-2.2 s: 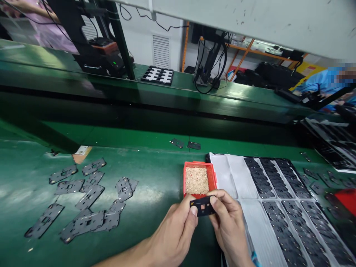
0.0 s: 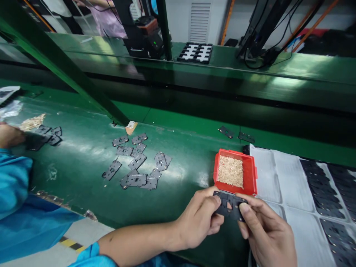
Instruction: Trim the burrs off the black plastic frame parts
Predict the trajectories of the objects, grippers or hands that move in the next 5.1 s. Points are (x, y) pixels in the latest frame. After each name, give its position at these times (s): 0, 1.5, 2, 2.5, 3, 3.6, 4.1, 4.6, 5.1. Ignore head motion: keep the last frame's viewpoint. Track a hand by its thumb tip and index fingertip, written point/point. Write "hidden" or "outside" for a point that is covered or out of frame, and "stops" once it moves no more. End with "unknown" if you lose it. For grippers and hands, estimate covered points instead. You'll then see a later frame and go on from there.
black plastic frame part: (230, 205) (193, 151) stops
black plastic frame part: hidden hidden hidden (221, 163) (236, 199) (243, 204) (245, 208) stops
left hand: (226, 195)/(223, 207) (190, 135)/(188, 133) (186, 100)/(182, 96) (210, 154)/(209, 158) (228, 203)/(227, 193) (240, 205)/(239, 210) (241, 209)/(243, 216) stops
right hand: (241, 205)/(237, 202) (231, 205)/(225, 206) unknown

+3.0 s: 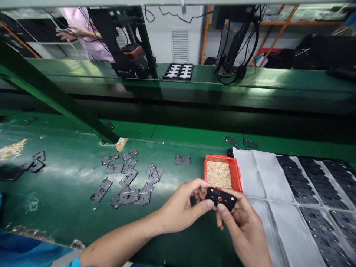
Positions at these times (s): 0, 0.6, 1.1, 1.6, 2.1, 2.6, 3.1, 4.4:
black plastic frame part: (221, 199) (226, 202) (229, 205) (231, 207) (230, 205) (229, 202) (231, 192) (230, 188)
left hand: (213, 203)/(213, 194) (224, 203)/(224, 209) (226, 207)/(229, 213) (226, 208)/(228, 215) (228, 207)/(229, 214) (229, 207)/(227, 214) (222, 188)/(224, 194) (230, 187)/(227, 201)
right hand: (222, 204)/(221, 195) (235, 201)/(227, 199) (238, 206)/(227, 202) (241, 209)/(230, 203) (240, 207)/(228, 203) (241, 206)/(230, 205) (246, 193)/(244, 193) (246, 196)/(241, 191)

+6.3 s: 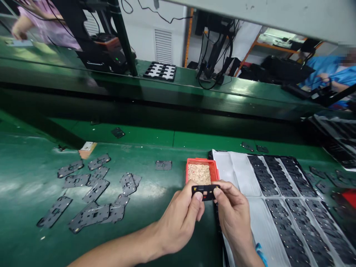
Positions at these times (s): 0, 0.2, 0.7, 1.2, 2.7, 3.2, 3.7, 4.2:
black plastic frame part: (205, 193) (205, 195) (207, 199) (195, 205) (184, 210) (177, 208) (177, 207) (172, 200)
left hand: (202, 192)/(201, 206) (202, 194)/(201, 210) (202, 198)/(201, 210) (190, 198)/(189, 218) (178, 201)/(180, 221) (173, 201)/(170, 224) (171, 201)/(170, 220) (171, 199)/(169, 202)
right hand: (214, 188)/(211, 187) (216, 191)/(212, 190) (216, 190)/(213, 195) (208, 200)/(207, 200) (199, 205)/(198, 202) (193, 201)/(194, 203) (190, 197)/(192, 204) (186, 199)/(185, 196)

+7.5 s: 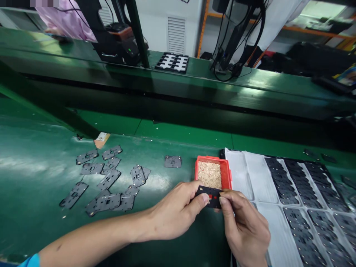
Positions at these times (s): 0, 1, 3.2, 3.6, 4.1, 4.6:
black plastic frame part: (210, 197) (208, 186) (208, 194) (228, 201) (223, 193) (215, 179)
left hand: (215, 194)/(216, 207) (211, 188)/(209, 200) (211, 185)/(212, 191) (217, 192)/(215, 202) (219, 193)/(220, 204) (213, 182)/(209, 190)

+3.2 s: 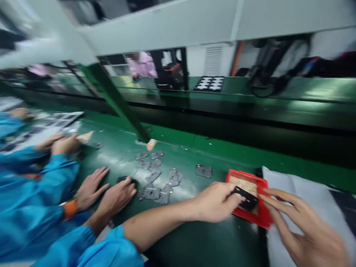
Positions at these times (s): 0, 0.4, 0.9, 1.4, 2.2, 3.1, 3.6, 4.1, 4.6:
black plastic frame part: (245, 198) (251, 208) (256, 211) (253, 201) (246, 210) (246, 216) (246, 218) (246, 219) (246, 222)
left hand: (248, 201)/(249, 208) (254, 209)/(251, 219) (257, 211)/(258, 222) (250, 199)/(246, 206) (238, 195)/(233, 212) (242, 203)/(239, 219) (241, 205)/(240, 222) (238, 205)/(241, 224) (239, 212)/(242, 229)

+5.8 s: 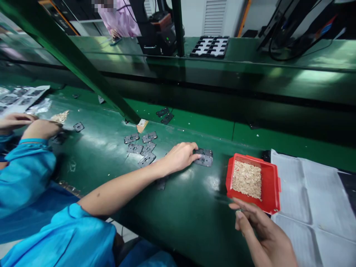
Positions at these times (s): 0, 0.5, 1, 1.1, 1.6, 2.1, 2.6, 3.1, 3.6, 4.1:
black plastic frame part: (162, 112) (164, 112) (184, 117) (216, 149) (329, 257) (345, 264) (309, 227) (295, 206) (287, 207) (282, 187)
left hand: (198, 153)/(197, 151) (169, 124)/(165, 119) (183, 126)/(180, 128) (202, 148)/(199, 152) (251, 211)/(248, 220) (273, 222)/(257, 231) (266, 209)/(252, 218) (262, 200)/(250, 210) (258, 201)/(247, 210) (249, 186)/(242, 193)

